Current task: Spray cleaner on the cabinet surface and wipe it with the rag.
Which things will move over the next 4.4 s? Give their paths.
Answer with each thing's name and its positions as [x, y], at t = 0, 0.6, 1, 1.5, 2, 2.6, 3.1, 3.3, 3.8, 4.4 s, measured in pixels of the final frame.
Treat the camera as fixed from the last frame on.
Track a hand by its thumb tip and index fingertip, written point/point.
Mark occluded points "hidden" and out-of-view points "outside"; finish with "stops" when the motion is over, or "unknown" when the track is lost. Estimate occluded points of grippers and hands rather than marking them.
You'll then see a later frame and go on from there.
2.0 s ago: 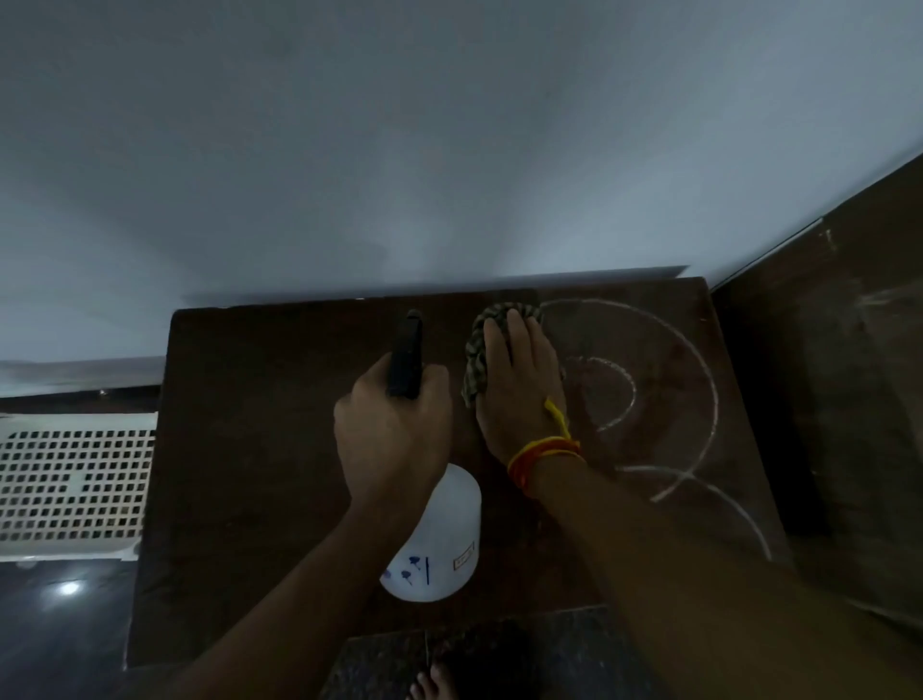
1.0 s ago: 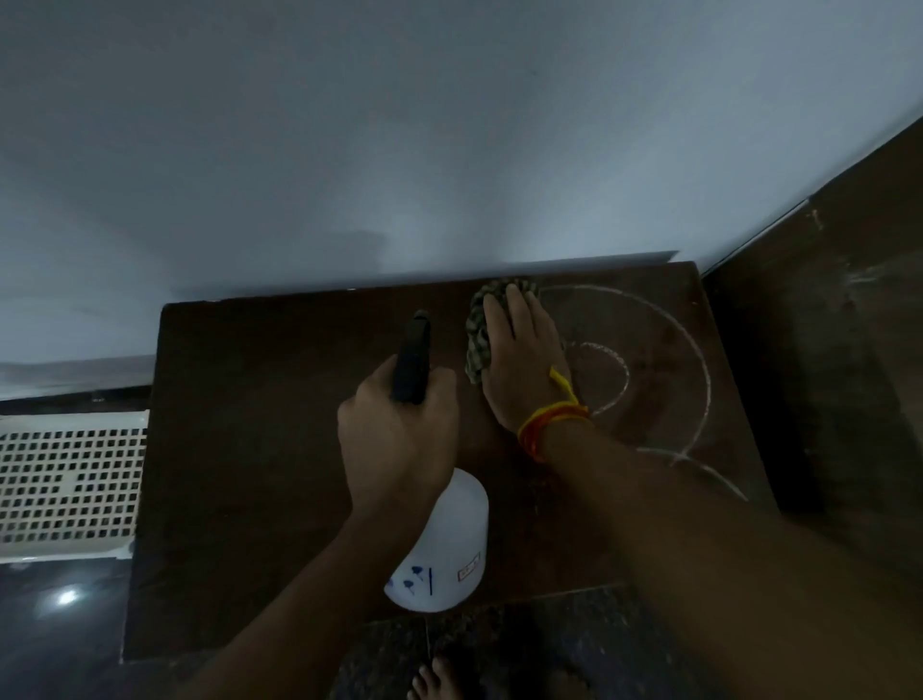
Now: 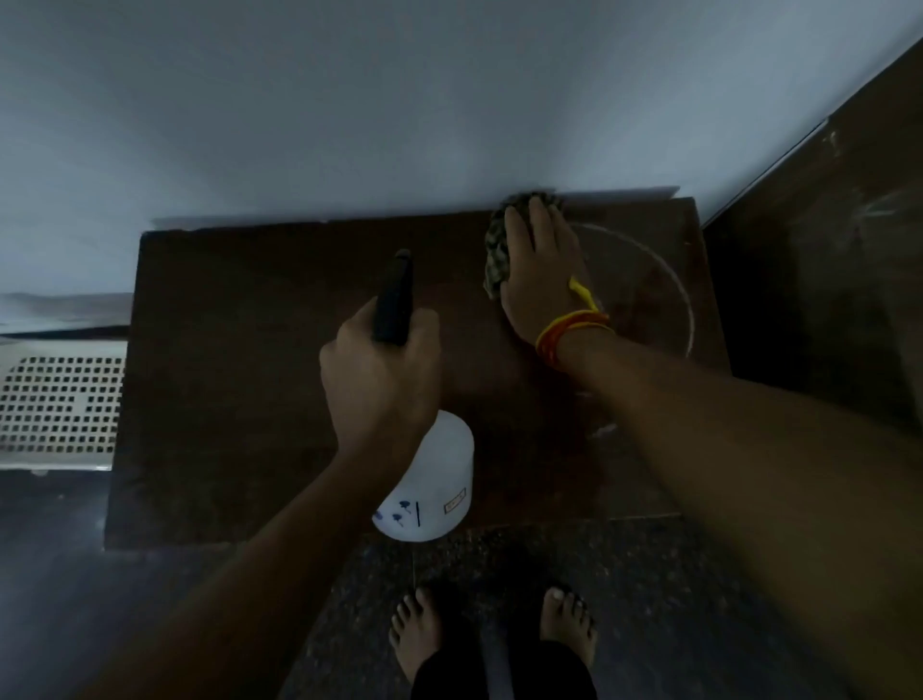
white spray bottle with black nozzle: [431, 468] [456, 529] [428, 577] [472, 617] [520, 626] [561, 584] [573, 541] [575, 523] [576, 479] [561, 422]
green checkered rag: [516, 238] [520, 365] [499, 437] [538, 432] [569, 424] [585, 395] [584, 346] [584, 365] [581, 324] [572, 270]
left hand: [420, 307]/[426, 333] [442, 350]/[447, 385] [406, 392]/[413, 429] [446, 415]/[456, 452] [498, 419]/[504, 465] [551, 392]/[543, 425] [551, 353]/[559, 385] [549, 340]/[559, 374] [558, 299]/[556, 342] [544, 254]/[549, 279]
right hand: [509, 261]/[518, 203] [511, 402]/[514, 337] [486, 475]/[489, 412] [530, 470]/[531, 404] [555, 471]/[565, 399] [570, 434]/[583, 369] [573, 376]/[582, 321] [569, 402]/[580, 341] [568, 356]/[578, 302] [558, 305]/[571, 244]

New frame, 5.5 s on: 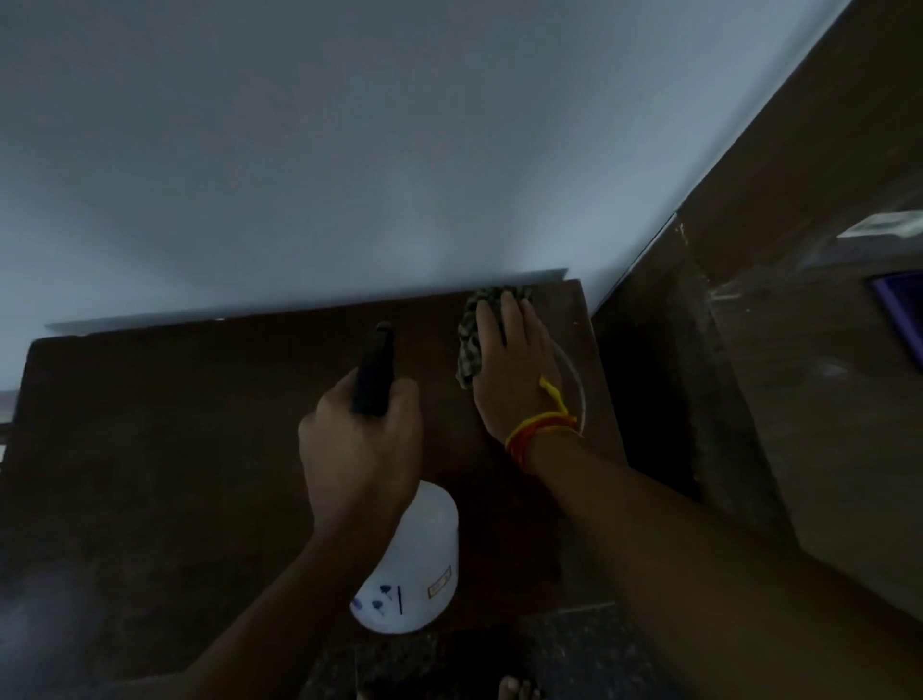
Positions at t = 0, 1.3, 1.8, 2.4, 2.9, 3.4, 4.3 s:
white spray bottle with black nozzle: [417, 547] [473, 603] [483, 683] outside outside outside [468, 665]
green checkered rag: [489, 329] [560, 346] [554, 410] [580, 482] [546, 554] [591, 489] [558, 345]
left hand: [403, 381]/[406, 409] [442, 422]/[451, 451] [466, 480]/[471, 512] [436, 620]/[435, 679] [451, 661]/[446, 686] [454, 622]/[455, 656] [439, 463]/[443, 486]
right hand: [479, 353]/[487, 299] [551, 376]/[557, 313] [541, 444]/[548, 378] [568, 525]/[576, 454] [527, 603]/[540, 534] [581, 519]/[592, 449] [549, 374]/[560, 319]

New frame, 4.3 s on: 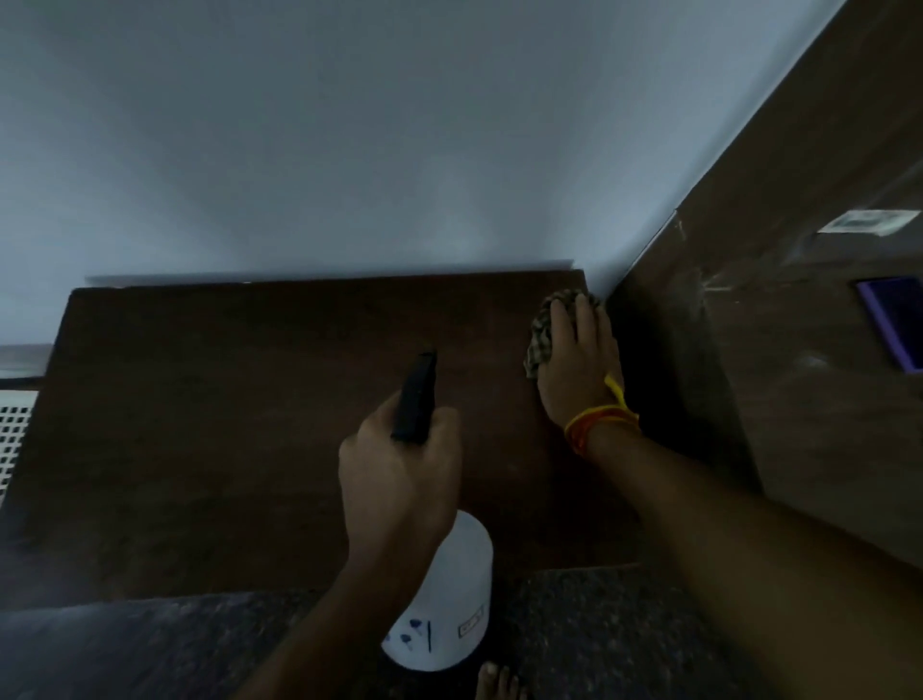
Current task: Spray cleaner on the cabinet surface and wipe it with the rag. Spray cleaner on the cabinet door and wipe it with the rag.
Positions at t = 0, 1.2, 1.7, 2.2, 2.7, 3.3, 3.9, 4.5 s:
white spray bottle with black nozzle: [453, 582] outside outside outside outside outside outside outside
green checkered rag: [558, 328] [512, 505] [506, 504] [413, 499] [296, 574] [295, 637] [277, 642] [296, 647]
left hand: [440, 406]/[441, 428] outside outside outside outside outside outside outside
right hand: [547, 354]/[561, 304] [500, 540]/[511, 475] [492, 530]/[509, 473] [416, 515]/[430, 475] [307, 593]/[291, 554] [315, 661]/[299, 634] [293, 656]/[280, 630] [305, 660]/[309, 629]

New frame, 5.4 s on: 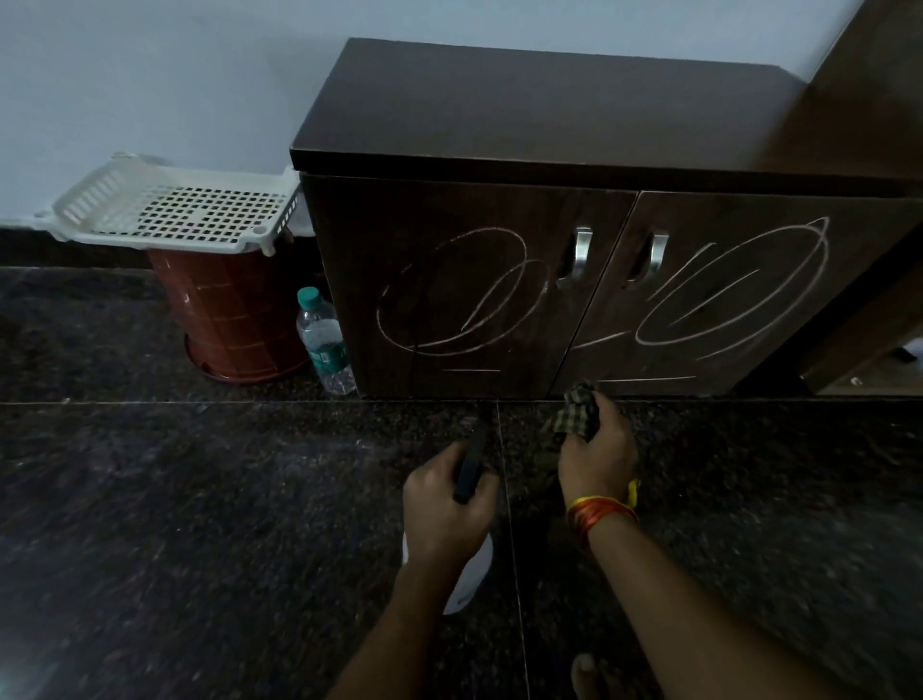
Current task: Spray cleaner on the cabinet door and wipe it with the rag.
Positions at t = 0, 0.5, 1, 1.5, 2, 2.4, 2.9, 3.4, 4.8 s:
white spray bottle with black nozzle: [470, 569] [446, 600] [398, 517] [406, 497] [399, 488] [400, 485] [382, 485] [384, 483] [372, 476]
green checkered rag: [573, 416] [557, 419] [490, 247] [419, 239] [405, 252] [398, 312] [384, 342] [360, 326] [372, 376]
left hand: [486, 466]/[471, 493] [465, 498]/[452, 522] [389, 428]/[387, 449] [391, 410]/[395, 427] [382, 405]/[387, 421] [383, 403]/[389, 414] [360, 400]/[364, 413] [358, 403]/[365, 424] [342, 402]/[351, 420]
right hand: [579, 424]/[596, 390] [563, 424]/[576, 392] [509, 285]/[488, 236] [436, 252]/[414, 230] [417, 264]/[390, 233] [414, 326]/[383, 297] [402, 367]/[370, 339] [373, 351]/[343, 321] [390, 399]/[357, 376]

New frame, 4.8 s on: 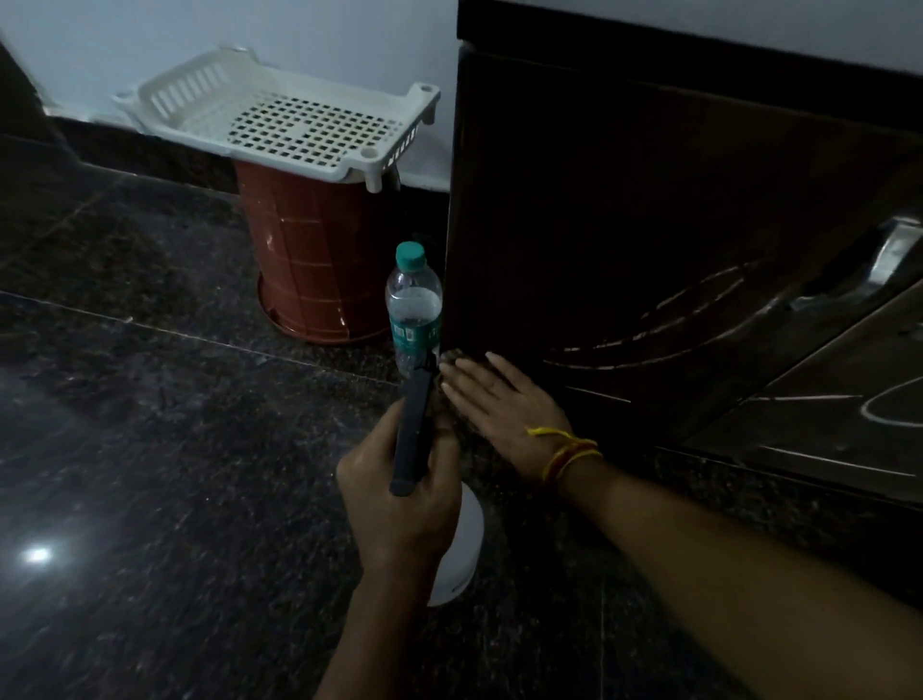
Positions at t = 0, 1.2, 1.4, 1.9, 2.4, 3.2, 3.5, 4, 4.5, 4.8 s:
white spray bottle with black nozzle: [461, 540] [452, 565] [455, 572] [496, 562] [523, 548] [583, 567] [567, 548] [565, 535] [548, 530] [513, 516]
green checkered rag: [461, 372] [495, 237] [505, 153] [564, 148] [593, 146] [774, 173] [652, 321] [596, 368] [552, 384] [565, 360]
left hand: [437, 416]/[444, 445] [428, 406]/[444, 435] [429, 418]/[443, 440] [467, 412]/[481, 431] [495, 410]/[520, 415] [565, 419]/[601, 406] [550, 402]/[587, 399] [542, 396]/[574, 402] [524, 398]/[539, 426] [489, 394]/[495, 429]
right hand: [477, 406]/[443, 368] [520, 259]/[485, 178] [532, 178]/[507, 64] [618, 136]/[592, 36] [648, 140]/[624, 33] [791, 177]/[824, 107] [652, 337]/[671, 289] [610, 382]/[604, 363] [554, 392]/[550, 389] [576, 366]/[568, 357]

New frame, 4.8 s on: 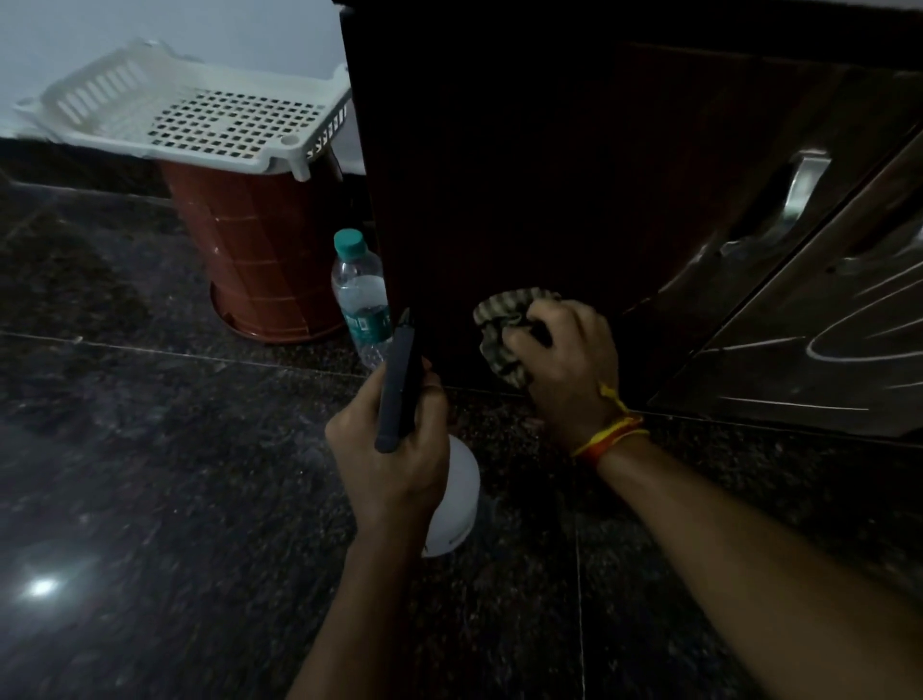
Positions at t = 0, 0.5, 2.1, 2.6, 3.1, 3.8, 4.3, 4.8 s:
white spray bottle with black nozzle: [456, 491] [457, 496] hidden [529, 464] [559, 457] [559, 449] [558, 457] [565, 459]
green checkered rag: [513, 332] [489, 392] hidden [591, 379] [611, 363] [608, 352] [627, 346] [645, 283]
right hand: [525, 337]/[517, 329] [515, 409]/[503, 388] unknown

